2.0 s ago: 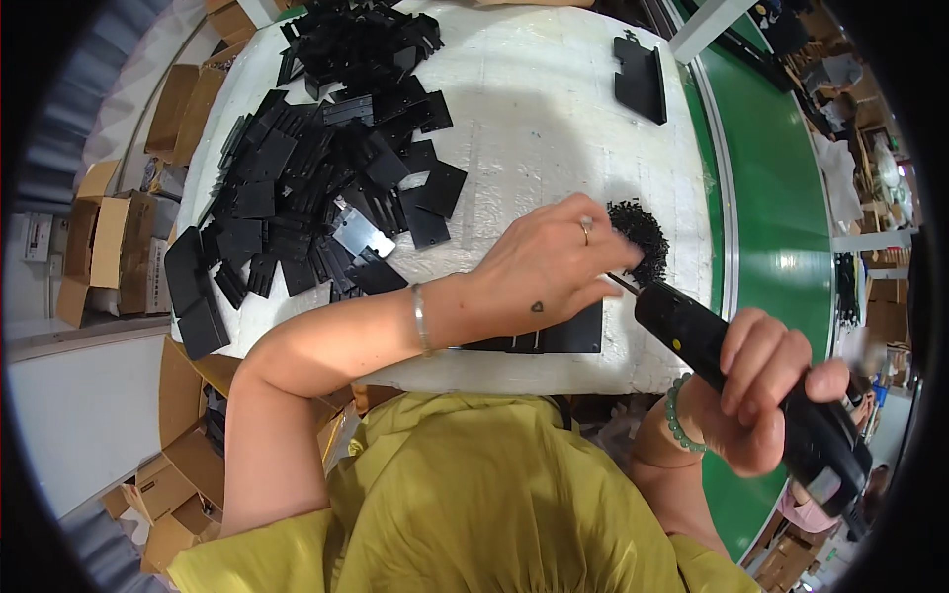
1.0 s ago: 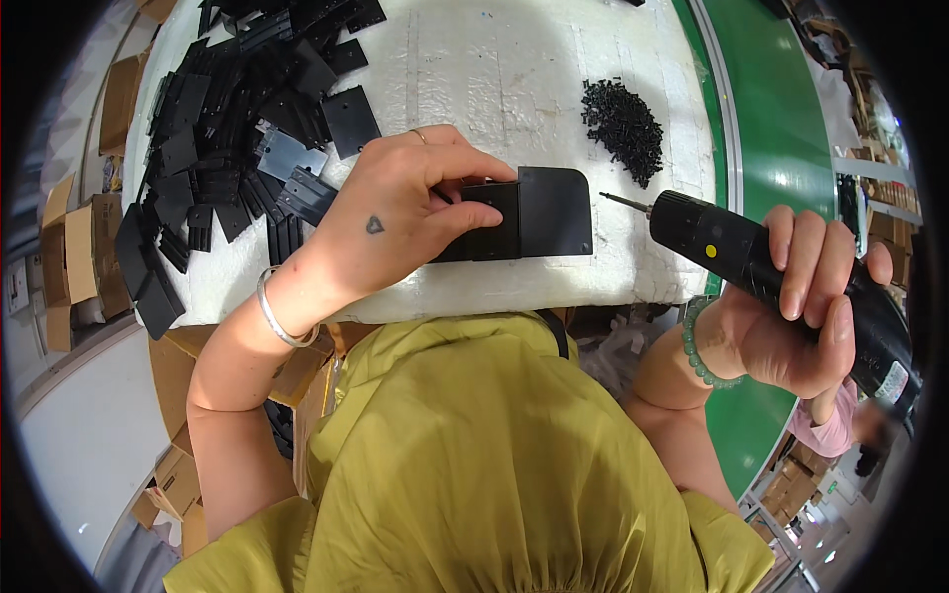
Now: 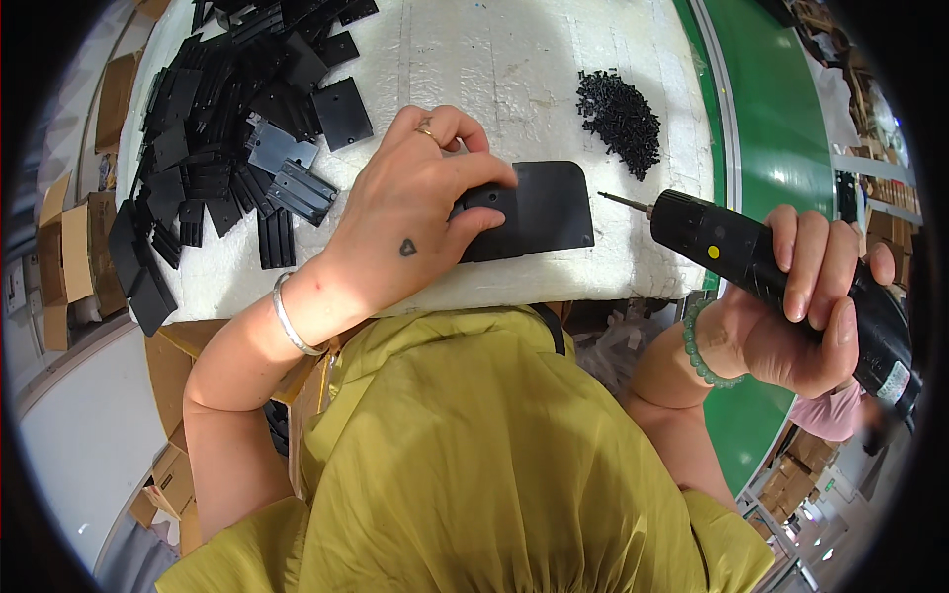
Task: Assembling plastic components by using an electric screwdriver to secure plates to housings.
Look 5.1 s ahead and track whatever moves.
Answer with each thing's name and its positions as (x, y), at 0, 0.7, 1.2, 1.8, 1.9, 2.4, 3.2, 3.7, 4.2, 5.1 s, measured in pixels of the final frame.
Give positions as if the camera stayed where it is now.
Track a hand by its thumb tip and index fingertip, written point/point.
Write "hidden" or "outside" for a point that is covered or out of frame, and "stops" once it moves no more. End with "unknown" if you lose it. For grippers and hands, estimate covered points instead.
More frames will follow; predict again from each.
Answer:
black electric screwdriver: (781, 282) (680, 273) (608, 267) (550, 257) (538, 246) (646, 229) (776, 145) (837, 217) (829, 290) (626, 353)
black plastic housing: (512, 213) (504, 222) (506, 221) (516, 223) (510, 222) (508, 222) (497, 220) (497, 220) (497, 220) (489, 214)
small black plastic plate: (491, 219) (495, 223) (498, 225) (510, 222) (504, 221) (489, 224) (498, 224) (498, 224) (498, 224) (484, 214)
left hand: (486, 214)/(508, 166) (497, 226)/(498, 178) (508, 225)/(494, 188) (505, 227)/(500, 185) (503, 227)/(497, 185) (500, 229)/(490, 189) (539, 169)/(543, 125) (617, 140)/(608, 108) (613, 164)/(607, 127) (493, 210)/(480, 168)
right hand: (840, 323)/(878, 264) (696, 312)/(777, 128) (545, 303)/(653, 189) (546, 277)/(615, 158) (529, 258)/(600, 150) (625, 254)/(684, 100) (781, 107)/(795, 79) unknown

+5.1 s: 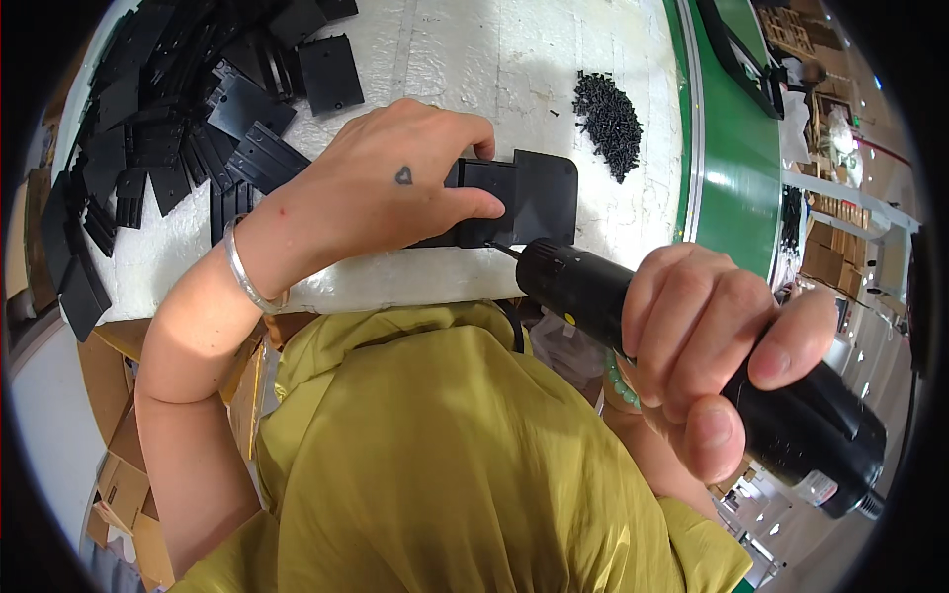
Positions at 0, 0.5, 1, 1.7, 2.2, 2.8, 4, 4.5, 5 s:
black electric screwdriver: (704, 363) (681, 364) (665, 357) (742, 148) (756, 164) (804, 313) (690, 385) (665, 385) (755, 405)
black plastic housing: (489, 203) (498, 205) (498, 205) (495, 207) (499, 211) (499, 211) (501, 207) (501, 208) (500, 176)
small black plastic plate: (486, 203) (494, 205) (494, 205) (494, 207) (500, 215) (500, 215) (495, 209) (493, 209) (497, 179)
left hand: (491, 199)/(478, 153) (492, 202)/(481, 157) (493, 208)/(485, 161) (491, 212)/(481, 164) (507, 151)/(513, 109) (553, 167)/(553, 146) (496, 209)/(485, 160) (494, 213)/(485, 163) (505, 190)/(500, 129)
right hand: (692, 430)/(777, 357) (667, 463)/(760, 387) (694, 454)/(776, 403) (751, 105)/(774, 82) (769, 135)/(795, 105) unknown

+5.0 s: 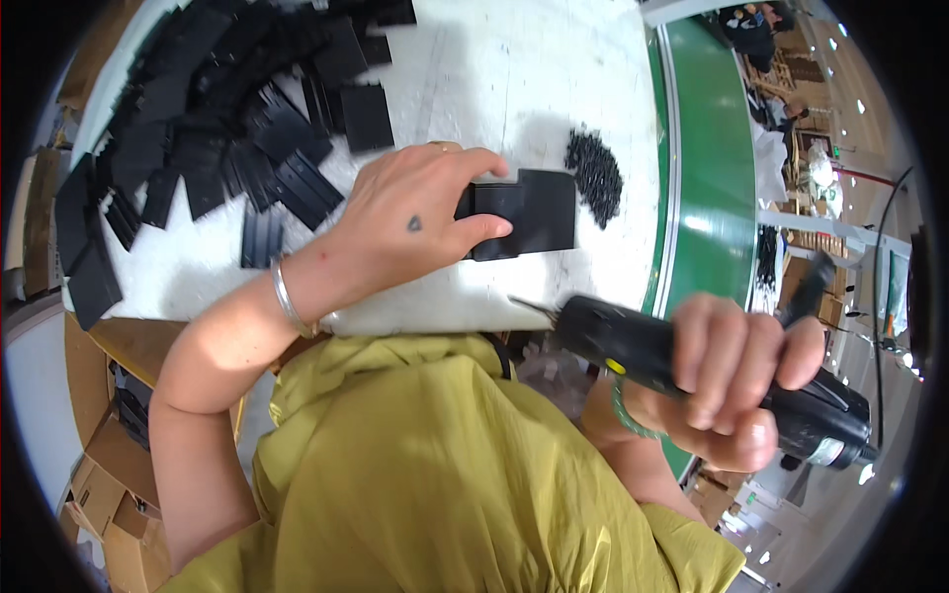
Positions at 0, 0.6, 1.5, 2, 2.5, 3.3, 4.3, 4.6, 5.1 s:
black electric screwdriver: (712, 378) (674, 237) (584, 214) (616, 195) (643, 199) (678, 188) (692, 280) (741, 260) (727, 202)
black plastic housing: (497, 218) (570, 227) (76, 266) hidden hidden hidden hidden hidden hidden
small black plastic plate: (495, 219) (593, 261) (68, 267) hidden hidden hidden hidden hidden hidden
assembled black housing with plate: (85, 242) (85, 242) (79, 216) hidden hidden hidden hidden hidden hidden
black plastic housing: hidden hidden hidden hidden outside outside (551, 2) (503, 259) (485, 239)
left hand: (500, 229)/(496, 178) (448, 134)/(489, 165) (94, 298)/(98, 286) (134, 432)/(152, 430) (216, 402)/(212, 407) (247, 420)/(243, 418) (541, 34)/outside (448, 293)/(504, 198) (477, 233)/(516, 165)
right hand: (742, 426)/(790, 367) (595, 290)/(613, 210) (614, 179)/(591, 122) (649, 154)/(632, 112) (634, 172)/(629, 132) (662, 169)/(655, 124) (646, 269)/(676, 219) (756, 252)/(776, 221) (717, 170)/(734, 149)

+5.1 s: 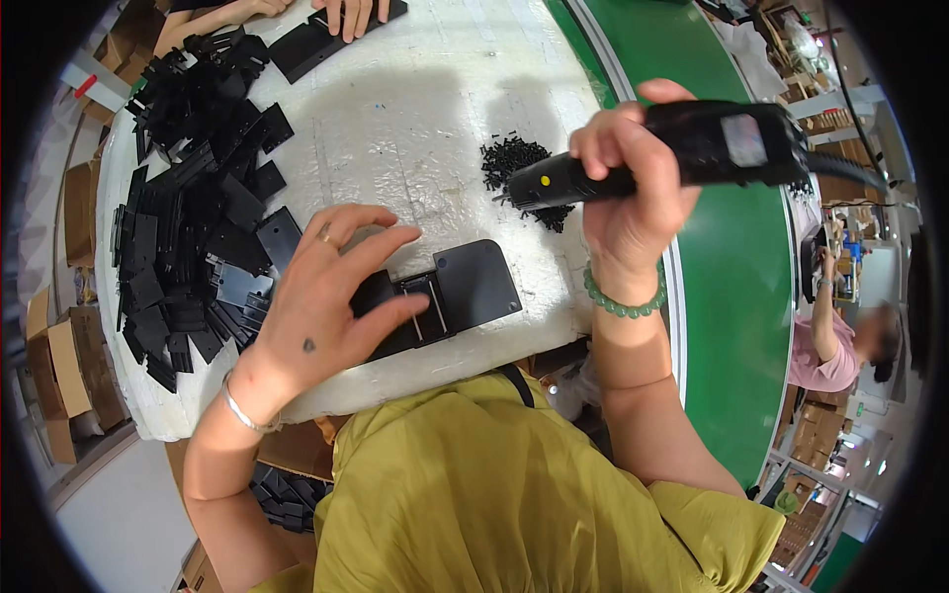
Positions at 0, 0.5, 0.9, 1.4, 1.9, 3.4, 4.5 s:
black electric screwdriver: (660, 159) (669, 158) (710, 210) (731, 266) (680, 278) (661, 278) (564, 353)
small black plastic plate: (280, 237) (280, 237) (280, 237) (280, 237) (280, 237) (353, 257) (423, 311)
left hand: (408, 306)/(413, 231) (473, 224)/(479, 186) (499, 225)/(495, 202) (495, 236)/(481, 213) (459, 226)/(464, 119) (337, 271)/(368, 229) (415, 306)/(409, 220)
right hand: (625, 126)/(642, 84) (665, 132)/(677, 82) (769, 204)/(788, 118) (778, 319)/(833, 236) (663, 308)/(732, 228) (707, 284)/(740, 202) (626, 391)/(660, 270)

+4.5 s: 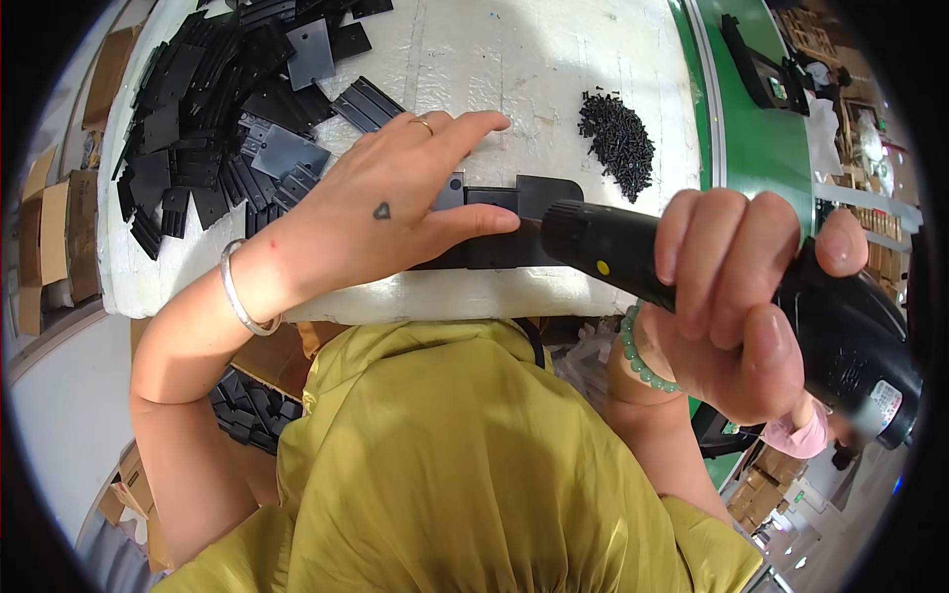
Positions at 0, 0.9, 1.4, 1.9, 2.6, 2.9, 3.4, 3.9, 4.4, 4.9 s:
black electric screwdriver: (727, 296) (638, 253) (608, 245) (603, 259) (753, 164) (784, 213) (811, 287) (796, 349) (639, 388) (589, 389)
black plastic housing: (497, 225) (507, 234) (524, 233) (525, 234) (487, 226) (488, 237) (488, 237) (488, 237) (491, 222) (493, 227)
left hand: (476, 222)/(505, 127) (488, 218)/(497, 180) (495, 224)/(496, 188) (492, 226)/(495, 193) (496, 202)/(500, 148) (567, 166)/(570, 139) (589, 114)/(596, 136) (572, 146)/(589, 166) (486, 222)/(485, 166) (492, 227)/(483, 182)
right hand: (767, 353)/(847, 239) (575, 279)/(689, 188) (600, 290)/(680, 194) (561, 297)/(652, 214) (743, 127)/(763, 100) (808, 193)/(833, 150) (868, 362)/(906, 318) unknown

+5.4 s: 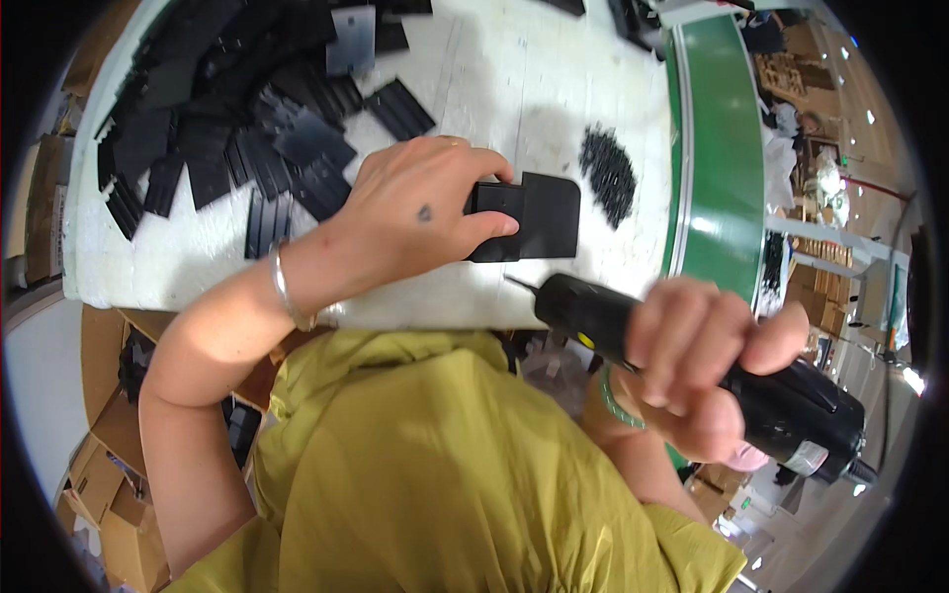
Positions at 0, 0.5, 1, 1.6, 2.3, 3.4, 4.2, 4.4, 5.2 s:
black electric screwdriver: (700, 371) (707, 275) (679, 224) (737, 243) (731, 324) (758, 349) (711, 293) (711, 281) (763, 359)
black plastic housing: (501, 219) (595, 242) (480, 204) (60, 195) (77, 222) stops
small black plastic plate: (497, 221) (599, 271) (460, 259) (176, 229) (74, 227) stops
black plastic housing: outside outside outside outside outside outside (579, 18) (534, 97) (588, 257)
left hand: (504, 216)/(506, 167) (581, 205)/(587, 211) (359, 313)/(366, 263) (104, 236)/(98, 176) (589, 379)/(584, 353) (594, 138)/(605, 85) (544, 30)/outside (445, 141)/(533, 36) (570, 283)/(591, 264)
right hand: (713, 418)/(768, 357) (621, 321)/(653, 205) (639, 256)/(640, 144) (803, 277)/(830, 213) (768, 399)/(790, 368) (774, 405)/(798, 360) (705, 295)/(733, 231) (719, 285)/(742, 229) (807, 417)/(855, 370)

